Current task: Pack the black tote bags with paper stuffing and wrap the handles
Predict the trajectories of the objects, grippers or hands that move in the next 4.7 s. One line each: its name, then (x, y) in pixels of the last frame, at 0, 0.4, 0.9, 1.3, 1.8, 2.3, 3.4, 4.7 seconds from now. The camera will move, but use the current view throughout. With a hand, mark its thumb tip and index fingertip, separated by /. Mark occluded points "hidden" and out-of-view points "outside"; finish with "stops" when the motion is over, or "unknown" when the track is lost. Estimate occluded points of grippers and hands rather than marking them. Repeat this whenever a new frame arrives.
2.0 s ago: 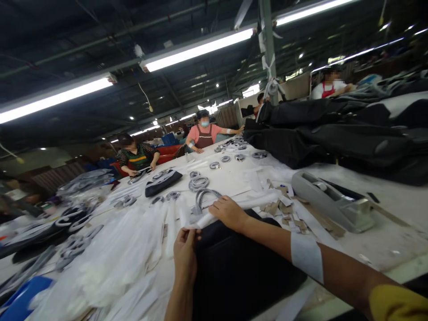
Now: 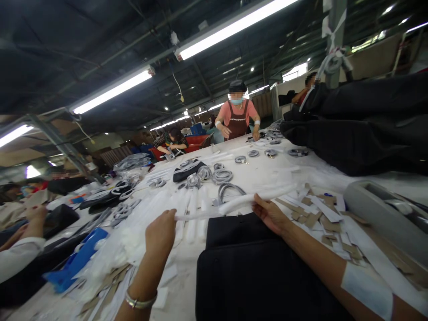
black tote bag: (257, 272) (257, 276) (260, 276) (260, 271) (264, 271) (263, 277) (267, 277) (258, 264)
white foam sleeve: (254, 198) (257, 200) (244, 227) (262, 246) (248, 249) hidden hidden hidden
left hand: (178, 222)/(182, 211) (238, 217)/(238, 203) (225, 231)/(231, 225) (227, 257)/(235, 250) (207, 258)/(218, 250) (211, 282)/(212, 262) (243, 274)/(249, 255) (249, 260)/(250, 242)
right hand: (253, 196)/(253, 198) (246, 204)/(244, 205) (251, 236)/(249, 239) (298, 264)/(281, 249) (332, 280)/(291, 237) (294, 259)/(289, 255) (291, 242)/(292, 241) (338, 257)/(342, 266)

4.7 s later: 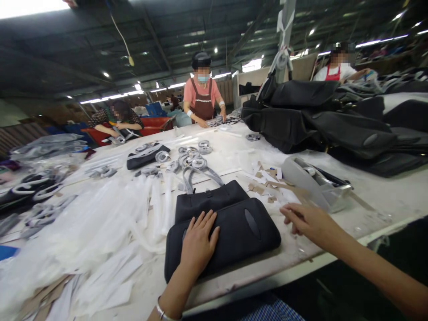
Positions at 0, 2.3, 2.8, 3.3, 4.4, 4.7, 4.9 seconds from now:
black tote bag: (224, 230) (153, 188) (210, 217) (218, 224) stops
translucent wrapping strip: hidden hidden hidden hidden (110, 317) (128, 280) (116, 277)
left hand: (217, 229)/(218, 214) (226, 164)/(208, 149) (247, 198)/(239, 187) (200, 302)/(209, 319) (159, 259)/(159, 252) (132, 271)/(143, 259) (116, 270)/(119, 260)
right hand: (279, 209)/(280, 215) (170, 198)/(169, 163) (196, 239)/(194, 215) (210, 248)/(199, 228) stops

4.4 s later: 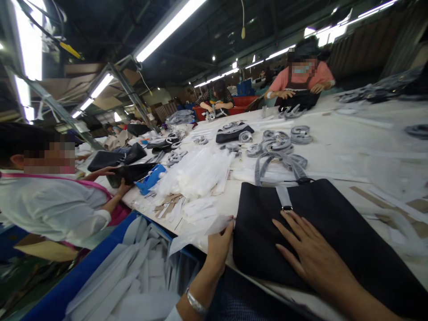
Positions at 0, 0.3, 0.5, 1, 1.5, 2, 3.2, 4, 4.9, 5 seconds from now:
translucent wrapping strip: (199, 232) (209, 218) (205, 212) (285, 223) (278, 220) (284, 227) (282, 227) stops
translucent wrapping strip: hidden hidden hidden hidden hidden hidden (418, 223) (416, 237) (417, 227) (418, 225)
left hand: (232, 220)/(231, 215) (212, 215)/(219, 212) (206, 209)/(208, 203) (300, 225)/(310, 217) (297, 222)/(302, 215) (305, 236)/(328, 232) (326, 259)/(339, 238) (328, 259)/(338, 237) stops
right hand: (279, 246)/(274, 221) (279, 245)/(273, 221) (279, 245)/(273, 221) (287, 245)/(277, 220) (293, 249)/(277, 227) (357, 245)/(330, 226) (391, 240)/(395, 244) (398, 243)/(406, 253) outside outside

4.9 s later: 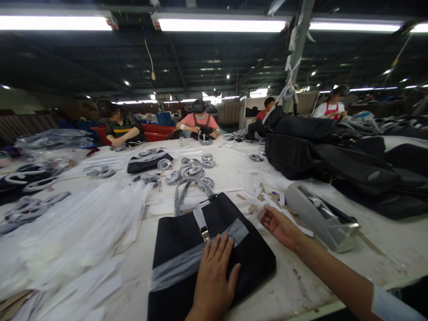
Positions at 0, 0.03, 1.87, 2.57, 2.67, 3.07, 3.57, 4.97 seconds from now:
translucent wrapping strip: (199, 256) (199, 256) (215, 244) (200, 255) (200, 253) (204, 250) (196, 254) (194, 258)
translucent wrapping strip: (261, 212) (261, 211) (278, 189) (282, 201) (281, 197) (275, 194) (280, 192) (224, 237)
left hand: (235, 264)/(234, 239) (236, 264)/(235, 239) (231, 261)/(236, 239) (233, 262)/(235, 240) (232, 262)/(235, 239) (230, 259)/(234, 240) (233, 261)/(235, 240) (234, 270)/(238, 247)
right hand: (263, 205)/(263, 203) (265, 203)/(265, 202) (273, 191)/(274, 194) (263, 212)/(267, 216) (266, 207)/(268, 210) (277, 188)/(280, 190) (278, 190)/(275, 191) (207, 243)/(196, 236)

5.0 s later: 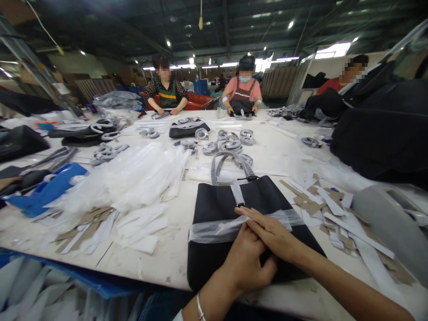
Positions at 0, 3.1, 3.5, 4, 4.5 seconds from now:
translucent wrapping strip: (231, 229) (245, 228) stops
left hand: (276, 256)/(284, 237) (241, 240)/(243, 235) (218, 237)/(218, 235) (221, 238)/(226, 233) (225, 239)/(229, 230)
right hand: (247, 220)/(235, 210) (282, 238)/(268, 225) (281, 235)/(262, 225) (277, 236)/(261, 225) (269, 238)/(258, 225)

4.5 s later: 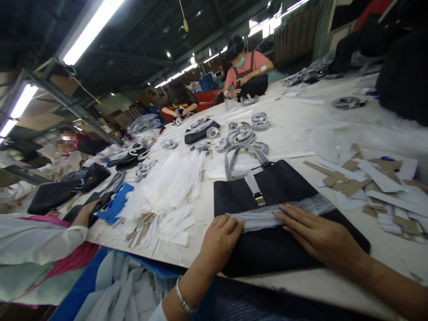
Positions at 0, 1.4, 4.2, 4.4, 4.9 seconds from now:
black tote bag: (274, 217) (274, 217) (255, 217) (256, 220) (257, 216)
translucent wrapping strip: (257, 218) (253, 218) (242, 213) stops
translucent wrapping strip: (288, 212) (286, 212) (272, 217) stops
left hand: (241, 231)/(245, 222) (276, 251)/(258, 220) (252, 234)/(245, 213) (254, 235)/(243, 212) (251, 232)/(240, 214)
right hand: (291, 227)/(275, 214) (283, 233)/(269, 217) (395, 227)/(389, 232) (279, 213)/(287, 218) (236, 203)/(236, 207)

